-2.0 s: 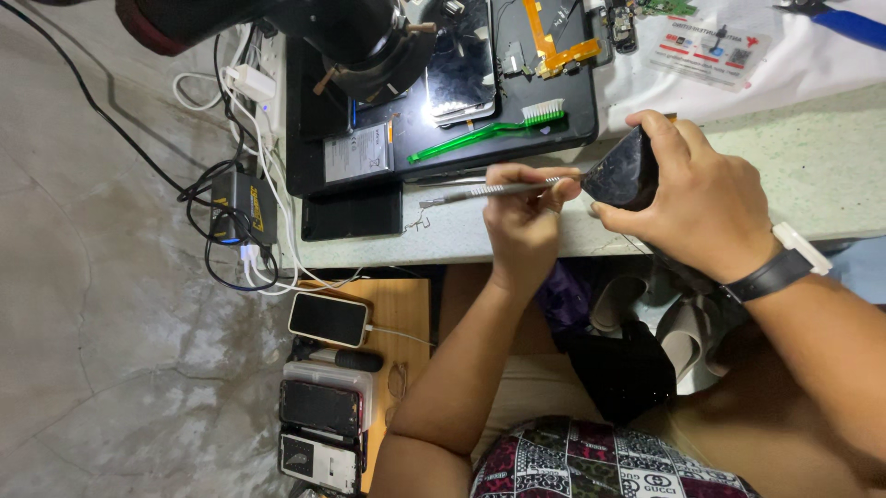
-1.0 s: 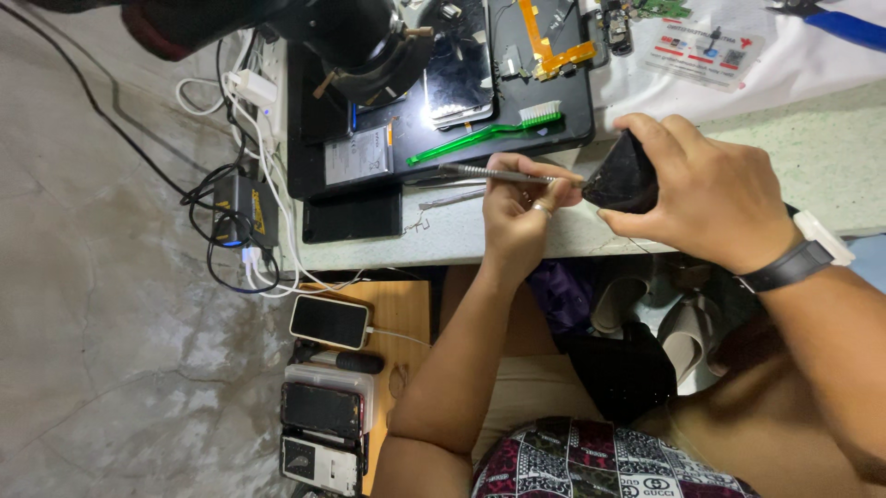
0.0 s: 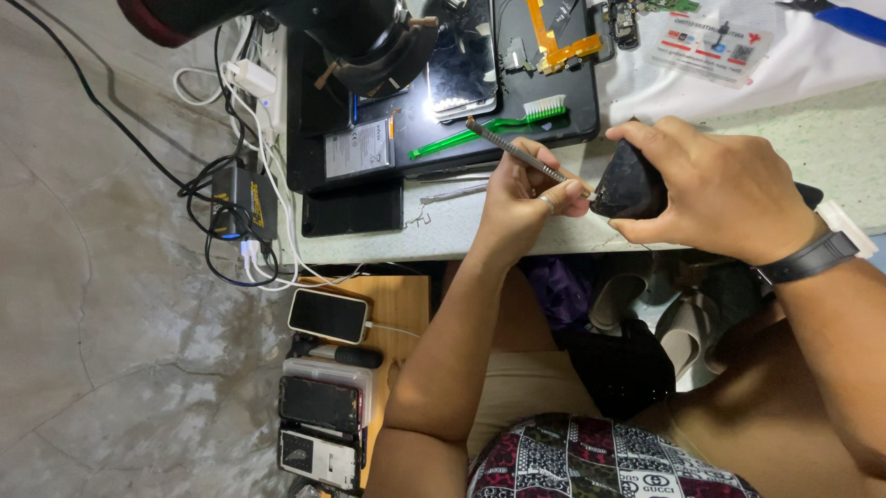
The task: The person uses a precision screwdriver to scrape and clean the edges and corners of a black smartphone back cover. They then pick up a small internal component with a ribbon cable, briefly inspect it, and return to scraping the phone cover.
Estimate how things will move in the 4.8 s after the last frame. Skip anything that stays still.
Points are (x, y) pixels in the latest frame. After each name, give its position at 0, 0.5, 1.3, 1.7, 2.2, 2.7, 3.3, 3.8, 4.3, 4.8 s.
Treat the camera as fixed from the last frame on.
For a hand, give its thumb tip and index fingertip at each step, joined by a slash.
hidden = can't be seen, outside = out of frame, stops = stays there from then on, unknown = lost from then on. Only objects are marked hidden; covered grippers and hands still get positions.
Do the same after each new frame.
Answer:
black smartphone cover panel: (629, 184) (628, 173) (625, 179) (627, 180) (629, 174) (631, 176) (633, 171) (686, 194) (698, 225) (698, 224)
ribbed silver precision scraper: (526, 158) (520, 160) (527, 153) (527, 154) (524, 159) (527, 159) (542, 138) (609, 60) (638, 72) (676, 61)
left hand: (573, 182)/(548, 160) (573, 175)/(545, 159) (579, 178)/(554, 160) (580, 179)/(553, 162) (569, 175)/(547, 160) (568, 176)/(551, 161) (576, 164)/(555, 135) (636, 105)/(617, 62) (661, 131)/(638, 98) (619, 144)/(597, 117)
right hand: (617, 218)/(616, 133) (614, 215)/(626, 119) (613, 215)/(619, 125) (615, 215)/(619, 124) (613, 213)/(620, 120) (614, 212)/(619, 122) (614, 213)/(630, 104) (685, 108)/(687, 102) (664, 111)/(655, 115) (656, 109)/(658, 124)

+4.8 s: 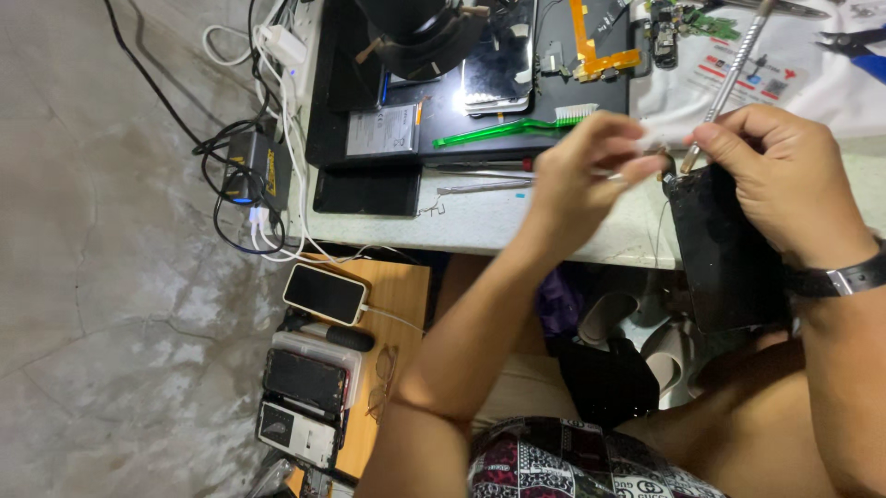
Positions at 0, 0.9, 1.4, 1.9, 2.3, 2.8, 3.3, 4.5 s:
ribbed silver precision scraper: (727, 86) (755, 78) (749, 80) (746, 83) (739, 87) (737, 91) (744, 88) (765, 85)
thin metal pry tool: (489, 185) (522, 168) (587, 153) (476, 165) (415, 189) (409, 171) (555, 161) (613, 145)
left hand: (661, 161)/(642, 131) (519, 171)/(514, 160) (598, 159)/(592, 137) (490, 175)/(489, 155) (436, 187)/(429, 176) (431, 173)/(426, 163) (575, 160)/(554, 145) (647, 142)/(612, 137)
right hand: (700, 131)/(698, 146) (719, 121)/(721, 141) (708, 130)/(715, 150) (708, 128)/(716, 153) (707, 125)/(714, 150) (704, 126)/(712, 150) (705, 128)/(716, 154) (714, 130)/(724, 148)

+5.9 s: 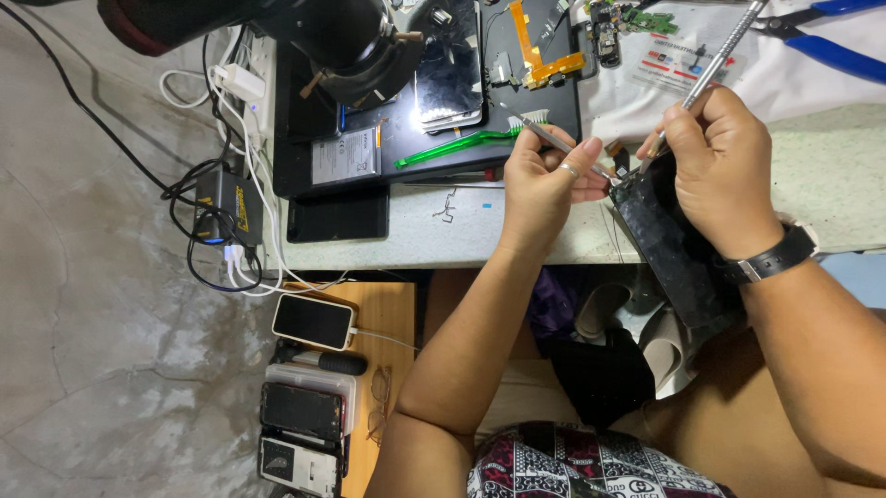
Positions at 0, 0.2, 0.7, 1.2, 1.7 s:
black smartphone cover panel: (676, 249) (675, 248) (669, 250) (665, 247) (647, 238)
thin metal pry tool: (565, 148) (559, 146) (559, 142) (559, 152) (536, 155)
left hand: (591, 141)/(570, 143) (589, 141)/(572, 146) (599, 147)/(573, 145) (592, 152)/(573, 147) (576, 161)/(552, 152)
right hand: (669, 106)/(664, 121) (667, 107)/(664, 131) (661, 116)/(664, 141) stops

